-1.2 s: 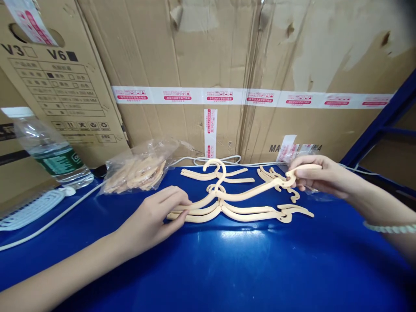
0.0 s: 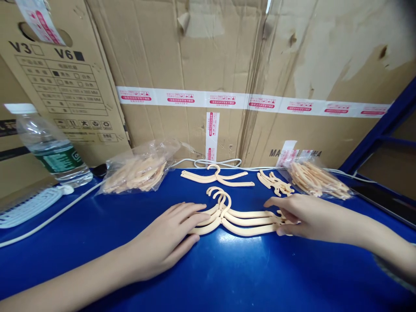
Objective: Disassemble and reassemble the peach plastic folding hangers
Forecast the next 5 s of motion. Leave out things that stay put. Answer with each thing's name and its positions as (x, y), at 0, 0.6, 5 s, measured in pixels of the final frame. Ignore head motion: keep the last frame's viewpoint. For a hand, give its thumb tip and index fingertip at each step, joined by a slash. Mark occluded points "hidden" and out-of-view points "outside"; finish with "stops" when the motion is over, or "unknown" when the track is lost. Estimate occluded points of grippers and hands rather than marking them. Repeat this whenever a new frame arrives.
peach folding hanger: (222, 219) (214, 214) (216, 212)
peach folding hanger: (222, 214) (215, 208) (215, 206)
peach folding hanger: (223, 209) (215, 203) (216, 201)
left hand: (195, 234)/(212, 219) (188, 223)/(200, 218) (191, 220)/(200, 218)
right hand: (278, 228)/(267, 213) (267, 222)/(264, 217) unknown

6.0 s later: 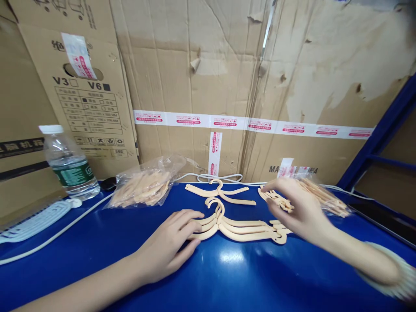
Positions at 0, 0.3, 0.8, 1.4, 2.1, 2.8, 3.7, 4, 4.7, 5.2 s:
peach folding hanger: (219, 193) (219, 195) (229, 176) (223, 215) (217, 221) (215, 220) (219, 220) (218, 227) (216, 216) (215, 228)
peach hanger end piece: hidden hidden hidden hidden (294, 212) hidden (278, 212) (279, 214) (281, 209) (281, 232)
left hand: (195, 237)/(204, 235) (195, 238)/(205, 235) (192, 232)/(201, 226) (190, 238)/(204, 225) (192, 238)/(204, 236) (190, 238)/(206, 234) (188, 242)/(202, 237) (187, 244)/(200, 240) (192, 244)/(197, 239) (183, 242)/(188, 242)

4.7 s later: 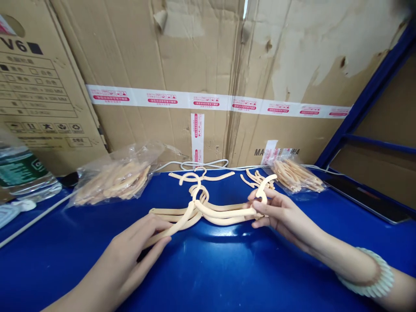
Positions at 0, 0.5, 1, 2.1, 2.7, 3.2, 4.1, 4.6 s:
peach folding hanger: (195, 205) (197, 217) (202, 223) (203, 214) stops
peach hanger end piece: (263, 191) (264, 212) (265, 219) hidden hidden (264, 211) stops
left hand: (168, 237)/(174, 231) (158, 236)/(166, 235) (161, 237)/(170, 235) (161, 237)/(172, 231) (160, 237)/(173, 228) (161, 237)/(174, 228) (163, 240)/(178, 234) (163, 242)/(178, 236)
right hand: (252, 200)/(251, 200) (268, 206)/(267, 205) (267, 210)/(269, 213) (256, 215)/(261, 218) (255, 213)/(265, 217) (256, 199)/(264, 205) (269, 178)/(274, 183) (271, 182)/(271, 185)

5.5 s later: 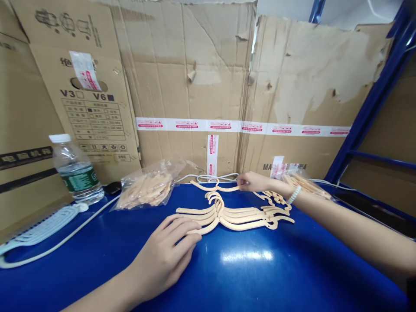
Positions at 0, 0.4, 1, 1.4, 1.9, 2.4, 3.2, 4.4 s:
peach folding hanger: (216, 188) (229, 181) (228, 217) (224, 217) (221, 213) (219, 211) (223, 211) (224, 208)
peach hanger end piece: hidden hidden hidden (287, 202) (293, 196) (280, 202) stops
left hand: (190, 240)/(204, 240) (185, 233)/(201, 219) (197, 236)/(205, 235) (200, 234)/(204, 232) (198, 232)/(202, 225) (196, 230)/(199, 226) (196, 230)/(199, 226) (196, 235)/(199, 224)
right hand: (236, 189)/(239, 189) (264, 189)/(270, 190) (263, 223)/(268, 229) (291, 199)/(286, 200) (290, 197)/(286, 200) (283, 198)/(275, 197) (272, 214)/(272, 215) (267, 214)/(270, 215)

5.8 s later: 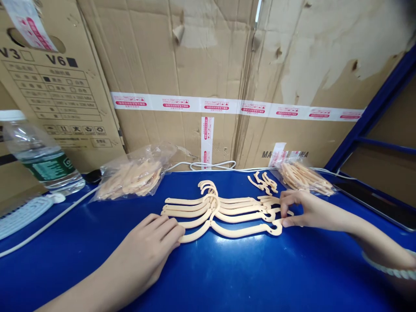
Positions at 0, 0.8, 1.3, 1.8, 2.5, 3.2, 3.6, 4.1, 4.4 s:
peach folding hanger: (214, 209) (214, 209) (214, 209) (214, 209) (214, 209) (224, 185) (213, 182) stops
peach folding hanger: (213, 214) (213, 214) (213, 214) (213, 214) (213, 214) (223, 190) (214, 186) stops
peach folding hanger: (211, 223) (218, 208) (217, 210) (217, 210) (217, 210) (223, 196) stops
peach folding hanger: (214, 204) (214, 204) (214, 204) (214, 204) (214, 204) (222, 181) (213, 179) stops
peach folding hanger: (213, 198) (213, 198) (213, 198) (213, 198) (213, 198) (220, 178) (213, 177) stops
peach hanger end piece: (278, 226) (272, 208) (275, 202) stops
peach hanger end piece: hidden hidden hidden hidden hidden hidden (258, 170) (248, 168) (209, 210)
left hand: (176, 235)/(182, 244) (177, 232)/(190, 222) (179, 235)/(193, 225) (177, 236)/(194, 228) (184, 243)/(196, 219) (204, 233)/(209, 201) (201, 263)/(217, 230) (198, 256)/(213, 233) (199, 237)/(202, 207)
right hand: (278, 223)/(284, 220) (276, 203)/(285, 207) (265, 181)/(279, 187) (256, 186)/(258, 183) (245, 198)/(240, 180) (244, 197)/(238, 179) (257, 173)/(255, 174) (252, 166)/(254, 170) (222, 204)/(224, 201)

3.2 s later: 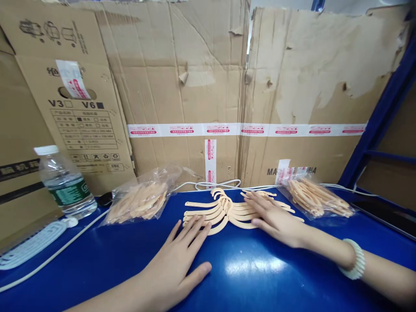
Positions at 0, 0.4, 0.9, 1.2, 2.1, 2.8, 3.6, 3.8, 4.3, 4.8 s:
peach folding hanger: (226, 210) (215, 207) stops
peach folding hanger: (227, 214) (216, 210) stops
peach folding hanger: (228, 218) (225, 217) (225, 217) (225, 217) (227, 215) (250, 210) (253, 227) (253, 229) (252, 234) (250, 238)
peach folding hanger: (224, 205) (215, 203) stops
peach hanger end piece: (285, 225) (285, 225) (285, 225) (285, 225) (285, 218) (305, 227) (298, 223) (299, 225) hidden hidden
peach hanger end piece: hidden (264, 188) (253, 187) (213, 236) (185, 235) (170, 227) (176, 228) (177, 227) (176, 230) (173, 231)
left hand: (210, 262)/(213, 224) (207, 300)/(223, 259) (203, 290)/(218, 263) (203, 267)/(207, 232) (200, 238)/(194, 247) (190, 231)/(186, 239) (192, 235)/(186, 240) (193, 237)/(188, 241) (193, 239)/(188, 241) (194, 239)/(185, 244)
right hand: (250, 219)/(243, 199) (264, 191)/(261, 193) (257, 185)/(259, 189) (226, 229)/(228, 225) (236, 221)/(239, 224) (254, 221)/(255, 218) (263, 233)/(254, 231) (264, 235)/(253, 232) (265, 239)/(252, 235) (261, 245)/(251, 242)

